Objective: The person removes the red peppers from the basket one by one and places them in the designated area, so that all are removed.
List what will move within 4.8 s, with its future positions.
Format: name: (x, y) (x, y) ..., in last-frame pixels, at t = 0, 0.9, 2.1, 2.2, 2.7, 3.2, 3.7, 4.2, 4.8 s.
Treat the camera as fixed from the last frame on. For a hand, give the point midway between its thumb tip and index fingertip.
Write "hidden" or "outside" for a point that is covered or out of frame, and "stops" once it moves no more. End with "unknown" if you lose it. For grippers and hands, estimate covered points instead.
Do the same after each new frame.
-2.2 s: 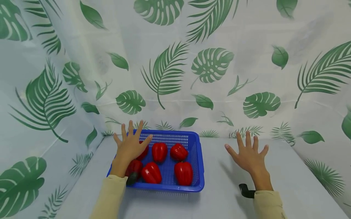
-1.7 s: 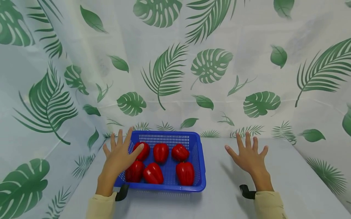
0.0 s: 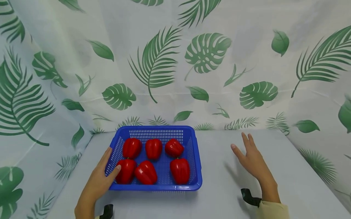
red bell pepper: (174, 148) (174, 148) (174, 148) (174, 148) (173, 147) (172, 148) (172, 148) (169, 142) (175, 136)
right hand: (242, 139) (200, 127) (174, 142) (174, 143) (173, 144) (173, 145) (171, 147) (171, 137) (177, 131)

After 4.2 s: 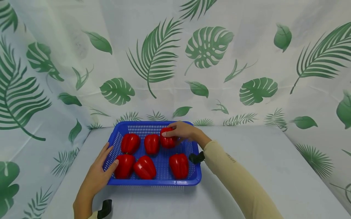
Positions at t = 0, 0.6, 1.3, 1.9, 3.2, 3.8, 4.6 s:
red bell pepper: (168, 138) (175, 132) (182, 130) (197, 128) (208, 143) stops
right hand: (170, 133) (177, 127) (186, 124) (201, 122) (210, 136) (211, 137) (217, 125)

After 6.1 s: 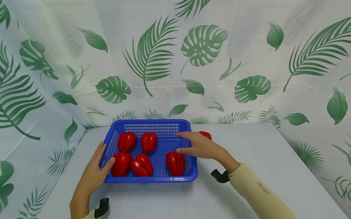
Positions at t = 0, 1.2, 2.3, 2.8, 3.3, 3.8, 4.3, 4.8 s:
red bell pepper: (175, 164) (170, 165) (172, 156) (182, 150) (197, 147) (210, 151) (211, 159) (209, 164)
right hand: (182, 143) (171, 163) (175, 150) (186, 143) (202, 139) (214, 143) (214, 151) (212, 156)

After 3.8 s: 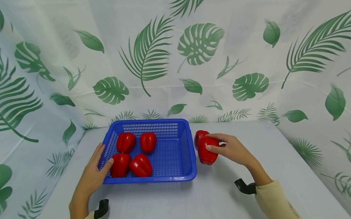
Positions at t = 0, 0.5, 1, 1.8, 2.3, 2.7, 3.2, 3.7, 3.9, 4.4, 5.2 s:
red bell pepper: (208, 150) (210, 158) (208, 163) (208, 164) (203, 161) stops
right hand: (213, 142) (213, 150) (211, 155) (215, 152) (219, 140) (214, 130) (200, 120) (183, 113) (176, 113) (158, 116) (151, 126)

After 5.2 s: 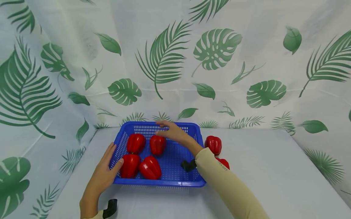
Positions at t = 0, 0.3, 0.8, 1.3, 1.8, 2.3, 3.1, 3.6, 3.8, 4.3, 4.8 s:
red bell pepper: (157, 145) (157, 145) (158, 144) (157, 145) (157, 144) (158, 135) (181, 127) (192, 127) (198, 128) (211, 129) (225, 132)
right hand: (162, 129) (162, 133) (162, 139) (162, 141) (162, 138) (165, 129) (189, 122) (201, 121) (206, 122) (220, 124) (234, 126)

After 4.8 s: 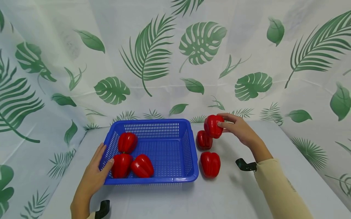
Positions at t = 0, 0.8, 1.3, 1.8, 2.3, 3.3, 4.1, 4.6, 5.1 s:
red bell pepper: (214, 127) (224, 136) (224, 140) (223, 141) stops
right hand: (223, 120) (232, 129) (231, 134) (230, 135) (231, 130) (221, 116) (196, 113) (177, 116) (158, 123)

